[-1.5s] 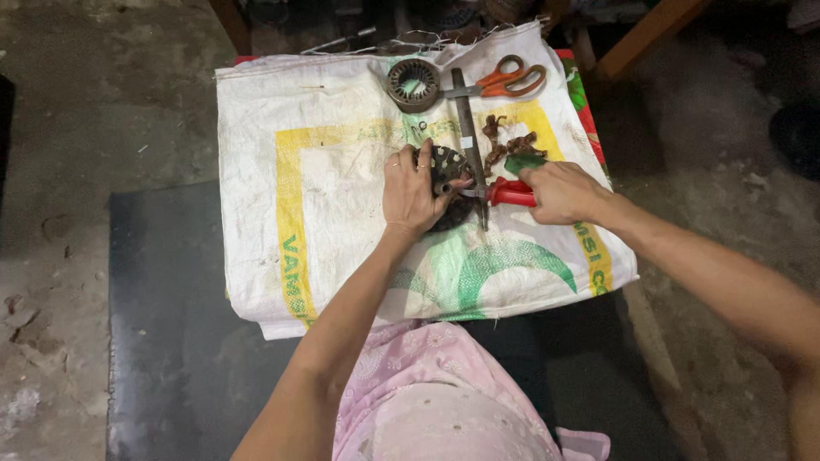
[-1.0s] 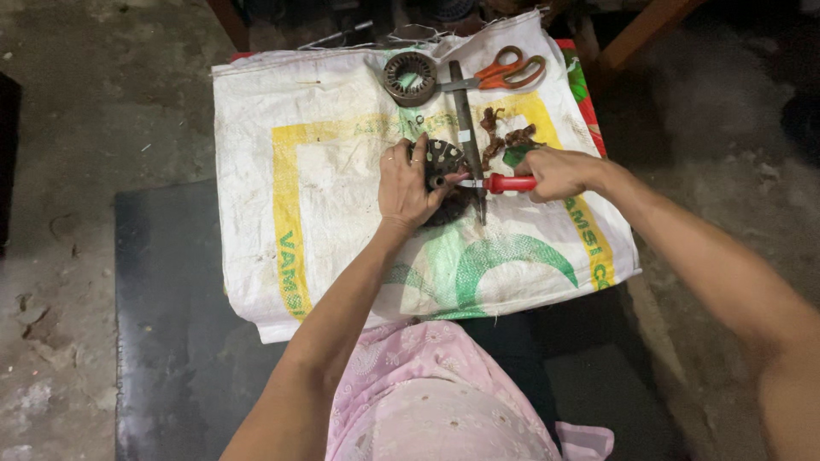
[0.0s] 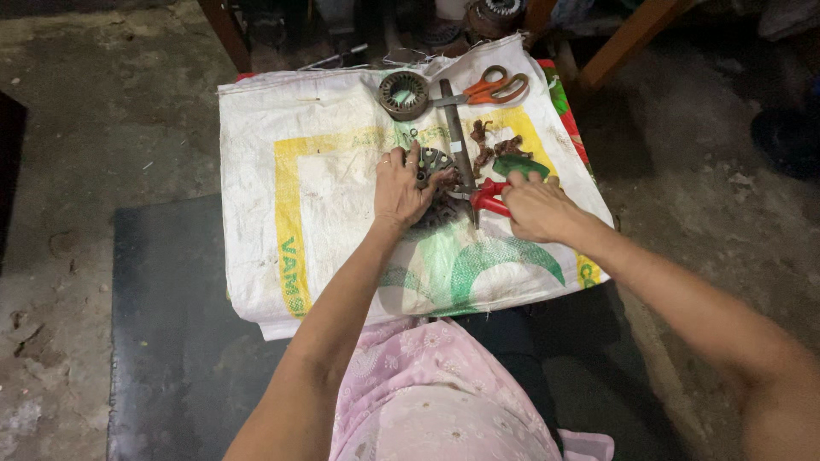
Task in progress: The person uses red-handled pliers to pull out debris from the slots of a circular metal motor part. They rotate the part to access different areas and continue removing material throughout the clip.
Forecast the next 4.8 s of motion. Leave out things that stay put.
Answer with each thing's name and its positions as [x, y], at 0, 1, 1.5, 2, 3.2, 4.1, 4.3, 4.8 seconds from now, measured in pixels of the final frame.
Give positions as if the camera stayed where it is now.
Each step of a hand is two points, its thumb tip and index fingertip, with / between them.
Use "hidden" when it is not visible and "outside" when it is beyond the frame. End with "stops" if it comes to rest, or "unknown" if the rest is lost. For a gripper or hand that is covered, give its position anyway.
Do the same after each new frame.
red-handled pliers: [495, 197] [491, 195] [488, 200] [487, 200] [483, 185] stops
right hand: [533, 218]/[524, 209] [517, 212]/[514, 187] [515, 212]/[511, 191] [509, 207]/[505, 188] [518, 195]/[512, 188] [510, 181]/[508, 171] [513, 188]/[505, 171] [519, 194]/[508, 180]

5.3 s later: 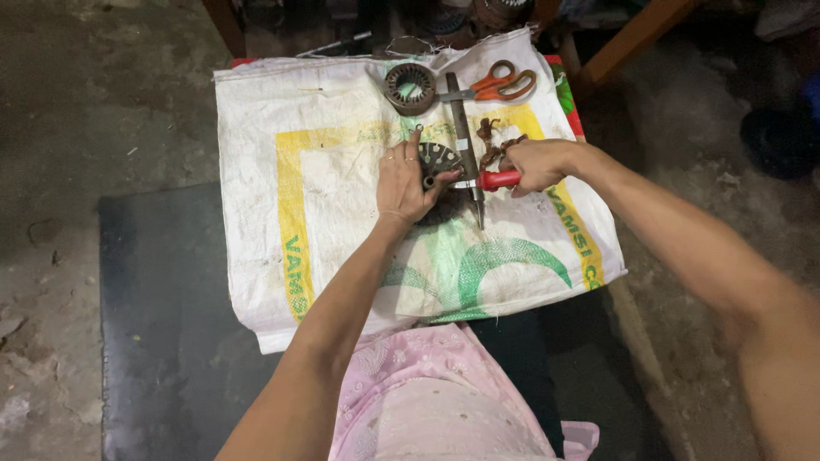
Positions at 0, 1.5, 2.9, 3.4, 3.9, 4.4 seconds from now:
left hand: [455, 172]/[414, 129] [440, 153]/[415, 141] [453, 184]/[427, 137] [459, 178]/[426, 140] [447, 165]/[422, 141] [448, 164]/[420, 140]
right hand: [516, 198]/[525, 185] [524, 172]/[526, 163] [541, 191]/[525, 188] [536, 201]/[523, 177] [541, 189]/[536, 181] [527, 193]/[529, 189]

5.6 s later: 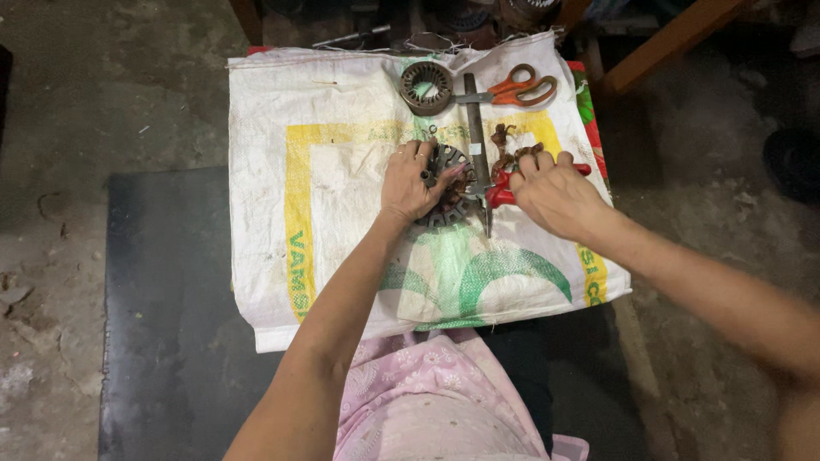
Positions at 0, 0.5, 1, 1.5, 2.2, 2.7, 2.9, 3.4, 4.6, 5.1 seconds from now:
red-handled pliers: [505, 190] [508, 191] [509, 194] [512, 190] [524, 200] [502, 177] [512, 174] [509, 173] [494, 118] [498, 144]
round motor stator with shaft and copper windings: [441, 187] [440, 185] [442, 186] [445, 185] [441, 187] [441, 179] [450, 165] [448, 168] [452, 154] [449, 149]
left hand: [456, 169]/[433, 140] [460, 171]/[433, 136] [469, 183]/[435, 135] [470, 181]/[433, 133] [450, 166]/[431, 128] [436, 139]/[438, 136] [428, 115]/[453, 124] [433, 111]/[469, 140] [414, 143]/[426, 137] [412, 142]/[423, 143]
right hand: [532, 192]/[539, 188] [544, 194]/[536, 179] [532, 208]/[531, 196] [545, 200]/[537, 194] [569, 219]/[559, 215] [505, 203]/[502, 198] [508, 199]/[505, 191] [505, 196]/[504, 191] [477, 136]/[494, 130] [499, 178]/[509, 149]

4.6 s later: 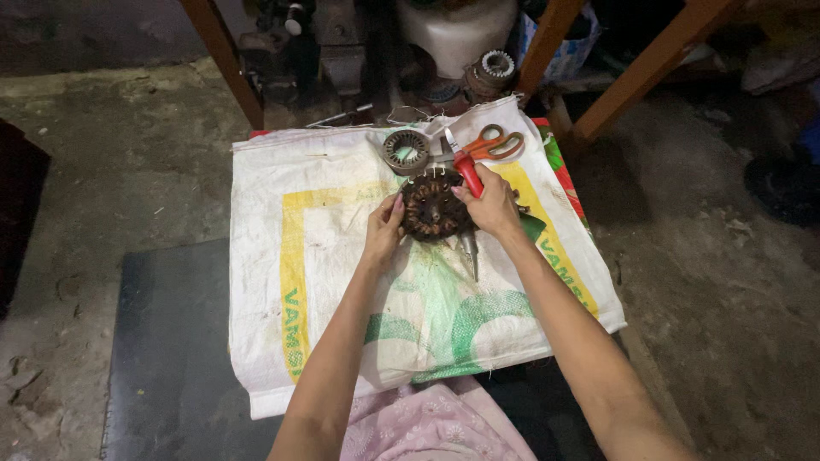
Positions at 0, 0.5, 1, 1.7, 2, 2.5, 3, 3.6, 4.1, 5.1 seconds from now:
red-handled pliers: [468, 173] [473, 195] [461, 223] [457, 221] [458, 223] [460, 221] [461, 217] [464, 218] [458, 219] [466, 226]
right hand: [455, 189]/[469, 183] [478, 224]/[483, 199] [459, 265]/[469, 232] [451, 262]/[465, 233] [450, 261]/[466, 234] [462, 248]/[469, 238] [466, 245]/[474, 236] [462, 256]/[473, 226] [460, 254]/[468, 235] [466, 266]/[476, 238]

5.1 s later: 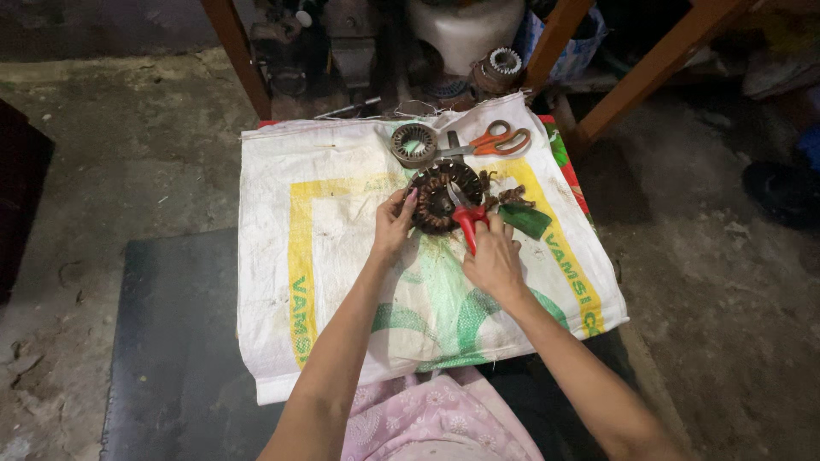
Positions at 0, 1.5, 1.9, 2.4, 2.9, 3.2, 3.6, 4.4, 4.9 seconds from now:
red-handled pliers: [470, 218] [472, 215] [481, 167] [471, 179] [470, 202] [478, 214] [513, 202] [482, 227] [486, 238]
left hand: [414, 194]/[422, 194] [411, 199]/[420, 197] [409, 199]/[420, 199] [399, 193]/[409, 184] [456, 209]/[428, 185] [459, 209]/[442, 175] [436, 182]/[434, 175] [429, 162]/[427, 159] [429, 164]/[424, 181]
right hand: [471, 257]/[480, 229] [472, 249]/[482, 233] [466, 184]/[485, 181] [458, 204]/[483, 203] [458, 227]/[470, 220] [465, 243]/[466, 224] [503, 235]/[503, 219] [500, 252]/[496, 232] [500, 264]/[476, 252]

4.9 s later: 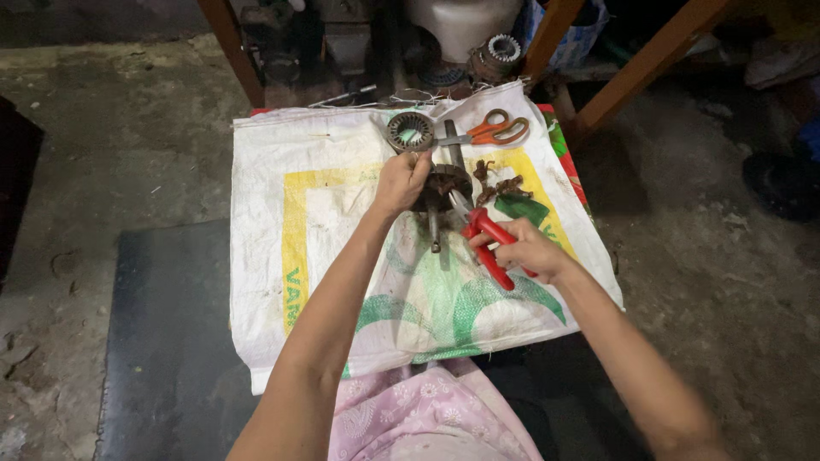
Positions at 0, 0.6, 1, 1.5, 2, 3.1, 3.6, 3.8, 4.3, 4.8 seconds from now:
red-handled pliers: [486, 232] [499, 214] [501, 206] [503, 203] [493, 201] [488, 200] [486, 202] [484, 204] [496, 204] [501, 195]
left hand: [429, 154]/[423, 172] [430, 154]/[421, 175] [431, 156]/[419, 178] [436, 161]/[426, 178] [421, 145]/[417, 167] [428, 140]/[416, 163] [428, 136]/[415, 160] [432, 139]/[421, 164] [439, 143]/[424, 165] [448, 153]/[442, 158]
right hand: [500, 258]/[476, 245] [518, 227]/[492, 228] [525, 220]/[496, 221] [521, 212]/[503, 216] [501, 234]/[504, 227] [515, 226]/[509, 206] [508, 227]/[509, 207] [503, 227]/[506, 197] [518, 228]/[500, 228] [520, 207]/[509, 218]

